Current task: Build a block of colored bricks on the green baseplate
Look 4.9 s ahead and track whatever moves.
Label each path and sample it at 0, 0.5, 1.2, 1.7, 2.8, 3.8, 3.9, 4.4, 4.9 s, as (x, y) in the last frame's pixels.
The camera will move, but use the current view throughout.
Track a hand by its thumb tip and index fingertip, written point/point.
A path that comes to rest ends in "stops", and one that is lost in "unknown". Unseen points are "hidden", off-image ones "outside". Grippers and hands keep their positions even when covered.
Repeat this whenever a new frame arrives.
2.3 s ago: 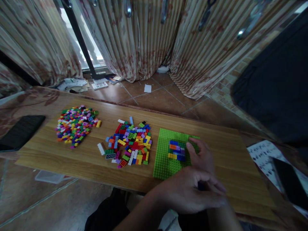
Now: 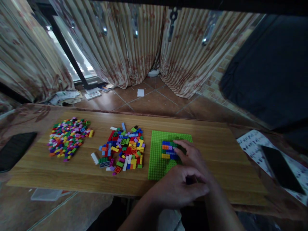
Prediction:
small red brick: hidden hidden hidden hidden (160, 140) (178, 150) (178, 149) (175, 148) (175, 148)
left hand: (211, 189)/(213, 187) (210, 190)/(212, 188) (213, 193)/(211, 186) (211, 202)/(213, 185) (207, 206)/(212, 196) (211, 191)/(215, 188) (211, 191)/(214, 188) (209, 192)/(213, 188) (208, 193)/(212, 187)
right hand: (176, 148)/(172, 142) (177, 142)/(175, 144) (179, 142)/(179, 141) (158, 151)/(155, 150) (164, 140)/(159, 136) (181, 149)/(178, 148) (180, 150)/(177, 147) (177, 148)/(175, 146) (177, 146)/(176, 147)

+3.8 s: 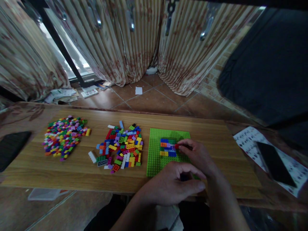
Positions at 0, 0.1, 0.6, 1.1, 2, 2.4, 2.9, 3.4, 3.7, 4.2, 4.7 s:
long blue brick: hidden hidden hidden hidden hidden hidden hidden (167, 150) (165, 146) (173, 146) (165, 152)
left hand: (208, 186)/(212, 184) (208, 186)/(211, 184) (206, 187)/(210, 184) (205, 188)/(209, 183) (205, 186)/(210, 184) (205, 187)/(207, 184) (214, 196)/(216, 196) (162, 141)/(168, 144) (154, 139)/(163, 141) (149, 137)/(148, 136) (162, 153)/(166, 154)
right hand: (179, 146)/(176, 145) (178, 147)/(175, 145) (175, 145)/(173, 144) (175, 144)/(174, 145) (174, 143)/(175, 146) (186, 140)/(186, 136) (172, 146)/(168, 139) (182, 138)/(178, 135) (168, 150)/(167, 143) (174, 150)/(171, 140) (171, 156)/(163, 153)

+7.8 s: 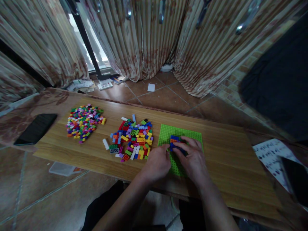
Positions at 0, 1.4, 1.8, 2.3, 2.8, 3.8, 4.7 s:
left hand: (168, 153)/(173, 148) (167, 152)/(168, 143) (173, 153)/(170, 142) (175, 156)/(171, 145) (177, 157)/(173, 148) (173, 145)/(172, 147) (172, 144)/(173, 147)
right hand: (175, 148)/(173, 144) (197, 140)/(195, 135) (190, 142)/(188, 137) (188, 144)/(186, 138) (186, 143)/(185, 137) (179, 150)/(182, 138) (177, 150)/(182, 139)

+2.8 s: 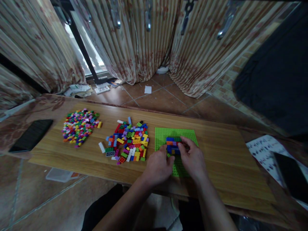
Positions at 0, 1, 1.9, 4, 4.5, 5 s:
left hand: (172, 157)/(169, 149) (168, 145)/(168, 148) (167, 145)/(168, 148) unknown
right hand: (180, 143)/(180, 137) (174, 150)/(177, 138) (172, 150)/(177, 139) (149, 154)/(146, 151) (135, 163)/(133, 158) (129, 163)/(132, 151)

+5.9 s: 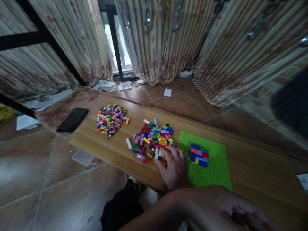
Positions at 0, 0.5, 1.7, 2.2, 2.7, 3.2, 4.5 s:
long white brick: (157, 153) (153, 153) (219, 159) (213, 160) (208, 159) (206, 157) (203, 157)
right hand: (158, 159)/(160, 150) (157, 157)/(156, 156) (220, 162)/(214, 161) (212, 159)/(205, 160) (208, 161)/(202, 159) (209, 159)/(203, 156) (207, 153)/(205, 151)

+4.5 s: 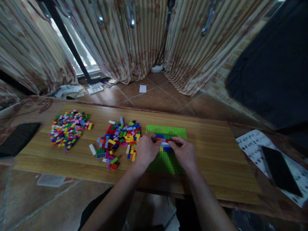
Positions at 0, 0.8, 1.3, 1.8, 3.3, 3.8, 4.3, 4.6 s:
left hand: (159, 141)/(157, 139) (154, 135)/(157, 139) (161, 146)/(167, 144) (177, 170)/(183, 165) (174, 162)/(179, 161) (140, 144)/(150, 141) stops
right hand: (169, 141)/(170, 139) (182, 133)/(179, 133) unknown

